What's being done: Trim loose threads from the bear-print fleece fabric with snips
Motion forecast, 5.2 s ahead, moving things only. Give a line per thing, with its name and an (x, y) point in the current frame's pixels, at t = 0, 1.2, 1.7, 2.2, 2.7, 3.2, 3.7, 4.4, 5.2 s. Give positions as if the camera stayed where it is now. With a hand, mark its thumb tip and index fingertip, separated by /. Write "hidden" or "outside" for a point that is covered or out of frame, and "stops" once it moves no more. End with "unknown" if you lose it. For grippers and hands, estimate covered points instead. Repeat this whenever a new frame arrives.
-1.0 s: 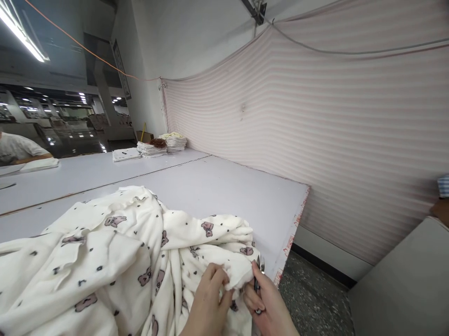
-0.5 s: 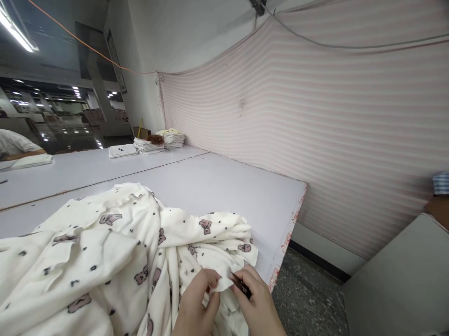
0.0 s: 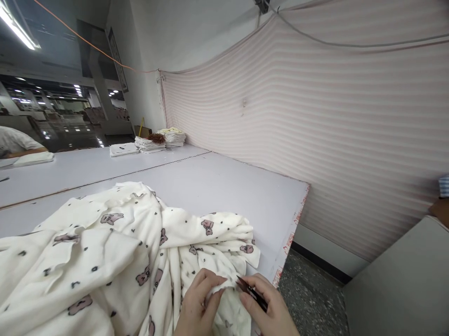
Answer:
small black thread snips: (252, 293) (237, 290) (245, 289) (240, 295) (234, 289) (248, 257) (250, 259) (233, 284) (230, 282)
left hand: (222, 286)/(228, 284) (225, 288)/(224, 288) (225, 286)/(222, 295) (223, 286)/(223, 288) (225, 293)/(223, 300) (224, 310)/(221, 295) (206, 282)/(213, 282) (210, 281)/(215, 281) (214, 276)/(216, 281)
right hand: (238, 292)/(236, 286) (232, 287)/(225, 280) (232, 286)/(231, 285) (231, 292)/(225, 282) (234, 282)/(229, 287) (242, 251)/(238, 260) (239, 256)/(242, 254) (229, 281)/(223, 275) (218, 277)/(216, 271)

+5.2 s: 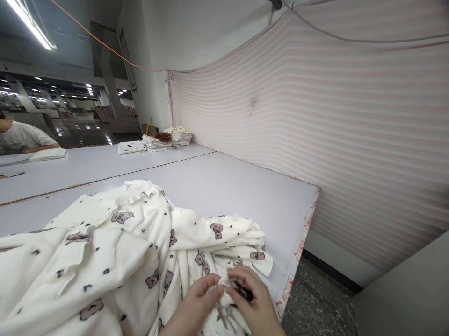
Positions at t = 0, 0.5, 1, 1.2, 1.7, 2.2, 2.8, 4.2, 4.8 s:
small black thread snips: (241, 289) (244, 288) (242, 293) (243, 292) (265, 267) (264, 246) (262, 256) (246, 283) (241, 275)
left hand: (225, 282)/(226, 288) (228, 289)/(231, 282) (227, 285)/(228, 288) (227, 286)/(229, 289) (209, 273)/(209, 280) (225, 312)/(227, 295) (223, 277)/(224, 281) (221, 271)/(220, 272) (226, 275)/(224, 280)
right hand: (229, 284)/(227, 277) (234, 278)/(231, 289) (231, 291)/(227, 286) (232, 290)/(228, 289) (255, 264)/(249, 264) (257, 242)/(256, 248) (253, 249)/(251, 255) (236, 274)/(232, 271) (233, 271)/(232, 273)

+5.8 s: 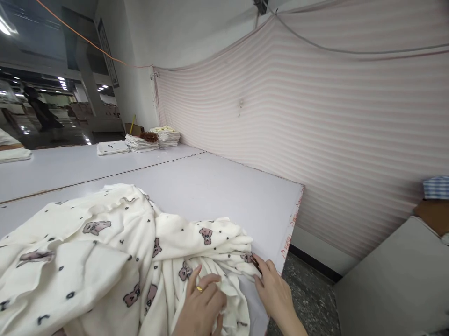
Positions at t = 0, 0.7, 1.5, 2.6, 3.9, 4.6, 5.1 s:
small black thread snips: (257, 265) (257, 268) (259, 285) (241, 290) (240, 295) (238, 294) (262, 251)
left hand: (217, 313)/(225, 312) (221, 270)/(221, 274) (224, 297)/(231, 283) (224, 285)/(223, 295) (224, 289)/(223, 292) (224, 292)/(224, 297) (229, 290)/(233, 279)
right hand: (252, 274)/(250, 259) (247, 266)/(243, 264) (246, 279)/(241, 276) (230, 284)/(232, 282) (230, 293)/(225, 285) (231, 297)/(227, 292) (252, 249)/(250, 251)

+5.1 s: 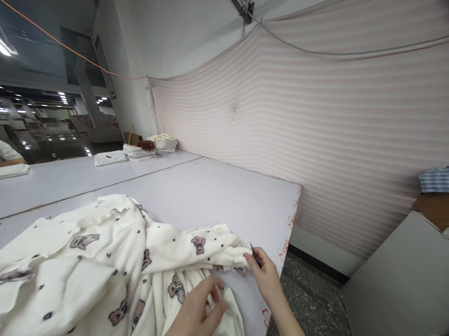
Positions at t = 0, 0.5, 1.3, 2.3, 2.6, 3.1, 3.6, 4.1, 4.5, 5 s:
small black thread snips: (256, 256) (246, 282) (252, 288) (256, 285) (239, 301) (243, 300) (248, 289) (241, 316) (246, 317) (253, 240)
left hand: (222, 299)/(227, 287) (218, 297)/(223, 294) (203, 278)/(201, 289) (221, 289)/(221, 306) (218, 291)/(211, 313) (219, 289)/(220, 300) (224, 310)/(219, 302) (206, 318)/(218, 319) (214, 311)/(219, 310) unknown
right hand: (246, 254)/(244, 256) (243, 282)/(237, 279) (240, 290)/(241, 266) (250, 277)/(249, 277) (226, 296)/(224, 296) (229, 297)/(228, 290) (231, 294)/(229, 274) (229, 322)/(224, 308) (236, 320)/(235, 310) (246, 239)/(243, 241)

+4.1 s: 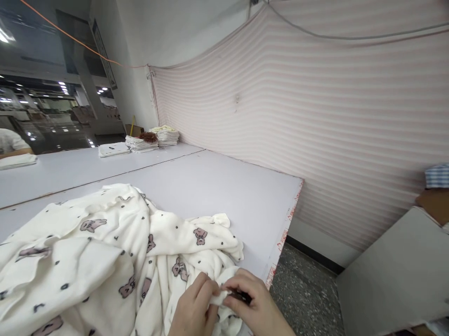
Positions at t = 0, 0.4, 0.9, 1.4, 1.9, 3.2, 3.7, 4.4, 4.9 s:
white bear-print fleece fabric: (128, 262) (129, 260) (128, 263) (132, 265) (135, 261) (136, 263) (134, 264) (134, 263) (137, 260)
small black thread snips: (239, 296) (243, 297) (252, 230) (259, 294) (254, 293) (249, 288) (248, 291) (249, 289) (263, 273)
left hand: (206, 297)/(217, 298) (213, 291)/(218, 291) unknown
right hand: (227, 301)/(223, 289) (234, 299)/(233, 291) (246, 229)/(243, 231) (252, 290)/(247, 294) (244, 288)/(242, 291) (237, 281)/(234, 286) (239, 288)/(235, 282) (237, 286)/(237, 288) (252, 265)/(250, 268)

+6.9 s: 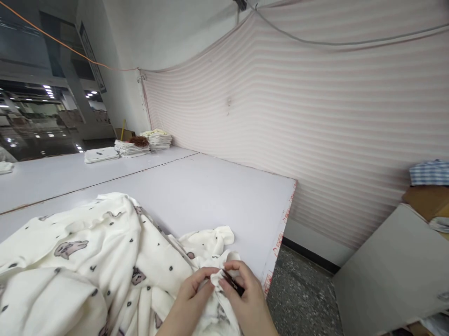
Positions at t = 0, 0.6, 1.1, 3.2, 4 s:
small black thread snips: (233, 283) (234, 291) (238, 279) (236, 240) (233, 273)
left hand: (217, 279)/(223, 273) (214, 281)/(220, 270) (221, 284)/(221, 296) (216, 283)/(208, 259) (195, 294)/(196, 305)
right hand: (223, 281)/(223, 266) (222, 286)/(223, 281) (228, 277)/(225, 282) (227, 242)/(224, 242) (218, 269)/(219, 256)

